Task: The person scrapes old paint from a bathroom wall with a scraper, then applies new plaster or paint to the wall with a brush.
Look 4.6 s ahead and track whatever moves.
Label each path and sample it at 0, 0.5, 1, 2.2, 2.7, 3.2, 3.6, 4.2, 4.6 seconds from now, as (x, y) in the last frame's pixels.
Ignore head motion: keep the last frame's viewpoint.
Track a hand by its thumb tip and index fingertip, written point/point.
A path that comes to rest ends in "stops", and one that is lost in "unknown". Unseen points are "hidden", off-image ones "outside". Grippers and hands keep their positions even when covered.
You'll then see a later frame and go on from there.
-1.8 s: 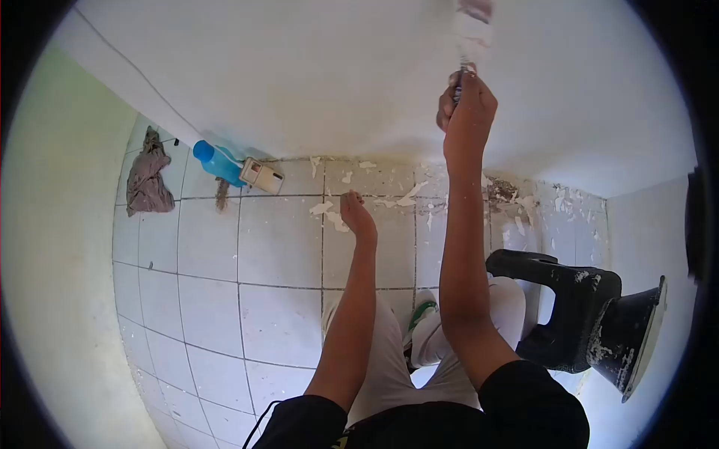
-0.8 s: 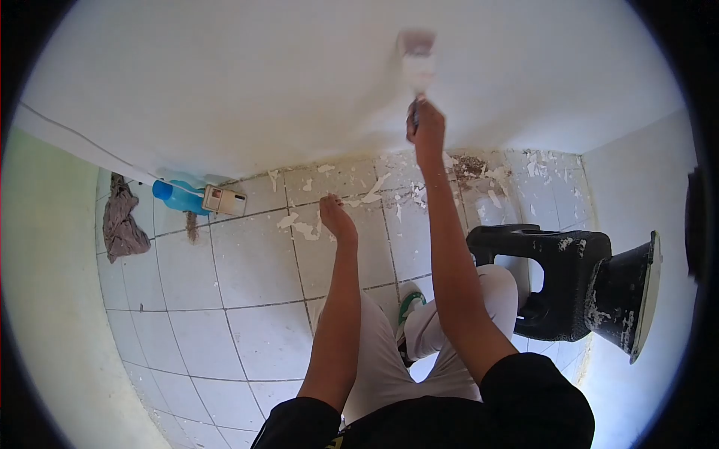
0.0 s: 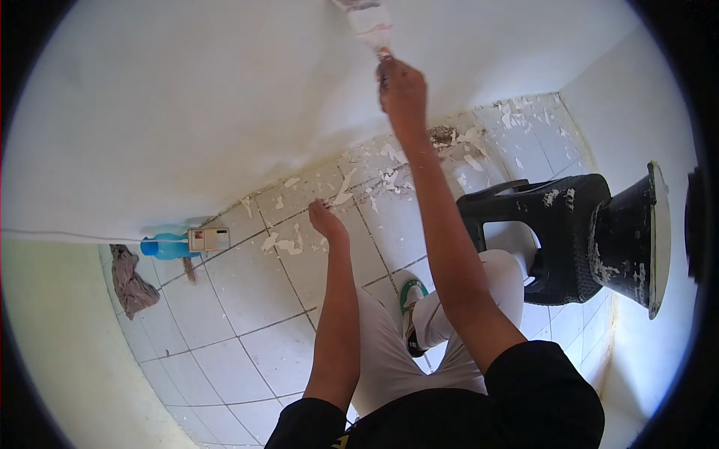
wide paint brush: (375, 34) (380, 150) (420, 54) (352, 138) (387, 189) hidden hidden hidden hidden
left hand: (315, 200)/(322, 201) (318, 201)/(324, 201) (334, 193)/(340, 194) (306, 203)/(315, 206) (348, 279)/(352, 284) unknown
right hand: (376, 68)/(374, 94) (383, 148)/(387, 154) (418, 79)/(408, 100) (354, 150)/(355, 153) (404, 214)/(400, 228) unknown

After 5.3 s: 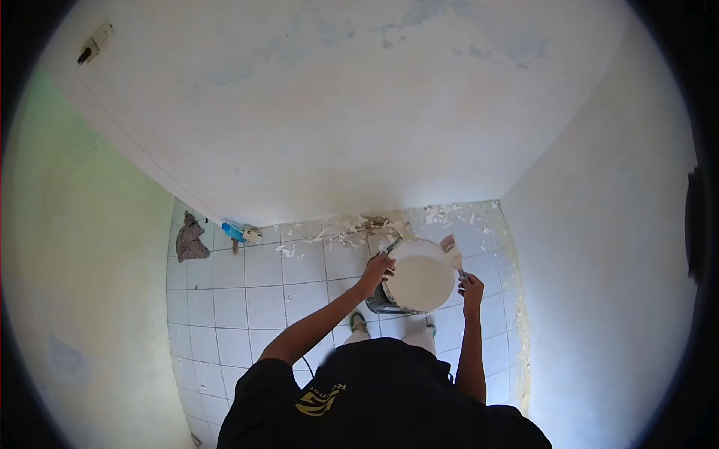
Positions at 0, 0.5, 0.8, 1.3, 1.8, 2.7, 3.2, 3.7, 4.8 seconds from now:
wide paint brush: (454, 258) (455, 251) (454, 249) (447, 255) (439, 252) (399, 225) (403, 226) stops
left hand: (394, 259)/(391, 266) (426, 249)/(429, 251) (436, 251)/(436, 252) (419, 265)/(417, 265) (417, 254)/(419, 254) (351, 34)/(337, 9) (347, 34)/(336, 10) (339, 41)/(329, 17) (342, 39)/(333, 14)
right hand: (463, 277)/(460, 274) (470, 255)/(468, 253) (470, 250)/(467, 248) (462, 254)/(460, 254) (455, 251)/(452, 251) (420, 233)/(418, 234) (425, 234)/(423, 235) stops

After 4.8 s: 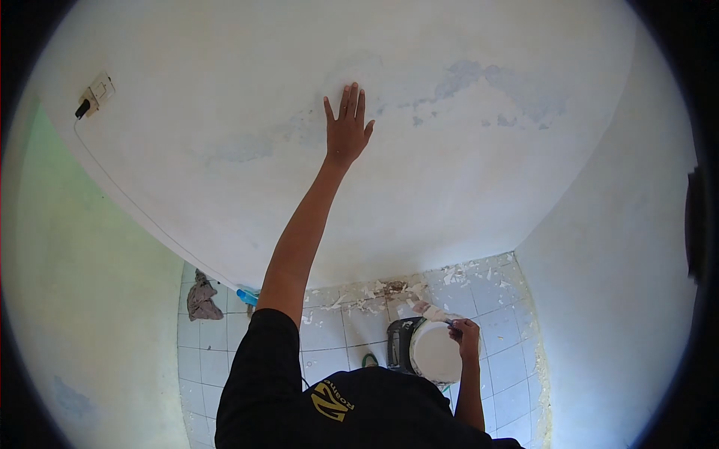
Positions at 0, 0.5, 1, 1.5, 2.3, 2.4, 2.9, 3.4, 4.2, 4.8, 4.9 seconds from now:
wide paint brush: (436, 315) (439, 319) (452, 331) (438, 354) hidden hidden hidden hidden hidden hidden hidden
left hand: (373, 120)/(364, 91) (382, 134)/(373, 106) (403, 255)/(401, 250) (417, 356)/(416, 357) (372, 301)/(384, 300) (353, 287)/(371, 284) (308, 243)/(313, 226) (321, 160)/(312, 130) (322, 143)/(315, 117) stops
right hand: (457, 323)/(455, 324) (460, 328)/(457, 328) (468, 337)/(466, 339) (442, 356)/(442, 356) (378, 307)/(380, 295) (354, 293)/(358, 281) (321, 230)/(319, 227) (327, 110)/(340, 82) (336, 110)/(343, 80) (383, 98)/(405, 77) (380, 104)/(399, 83)

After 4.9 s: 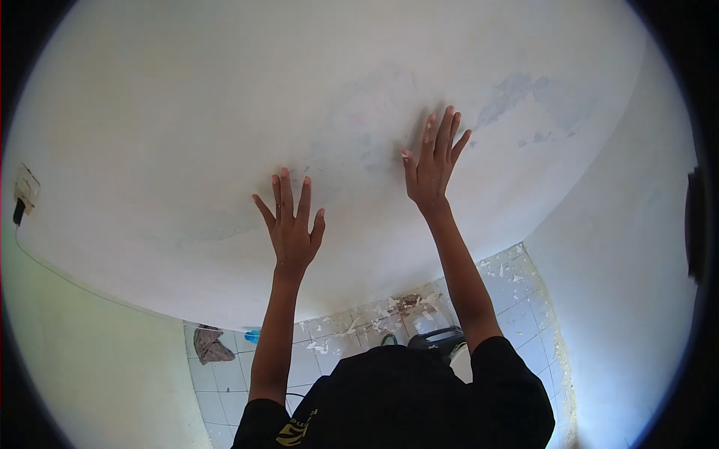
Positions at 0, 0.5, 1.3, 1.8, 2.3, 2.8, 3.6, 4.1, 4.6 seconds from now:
left hand: (321, 208)/(307, 176) (317, 208)/(306, 178) (306, 202)/(292, 176) (302, 207)/(291, 184) (297, 212)/(286, 189) (300, 213)/(289, 189) (294, 215)/(279, 191) (300, 217)/(287, 192) (305, 219)/(292, 194)
right hand: (409, 148)/(436, 112) (385, 155)/(406, 117) unknown

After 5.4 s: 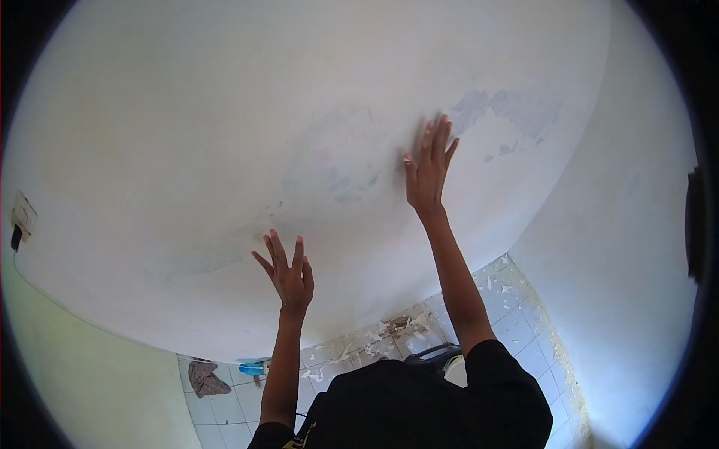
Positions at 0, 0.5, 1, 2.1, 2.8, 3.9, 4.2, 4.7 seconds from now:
left hand: (302, 258)/(300, 235) (307, 262)/(308, 238) (361, 303)/(360, 279) (230, 337)/(204, 321) (235, 295)/(211, 276) (236, 291)/(221, 268) (239, 292)/(226, 270) unknown

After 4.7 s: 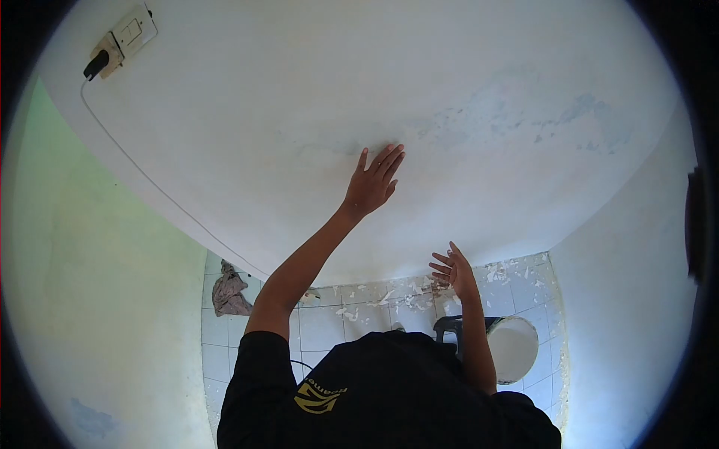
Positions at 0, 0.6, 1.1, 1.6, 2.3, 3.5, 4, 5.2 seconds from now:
right hand: (452, 252)/(451, 244) (471, 261)/(468, 251) (479, 267)/(474, 259) (476, 284)/(470, 274) (435, 390)/(438, 370) (635, 333)/(638, 326) (636, 256)/(635, 250) (624, 157)/(630, 142)

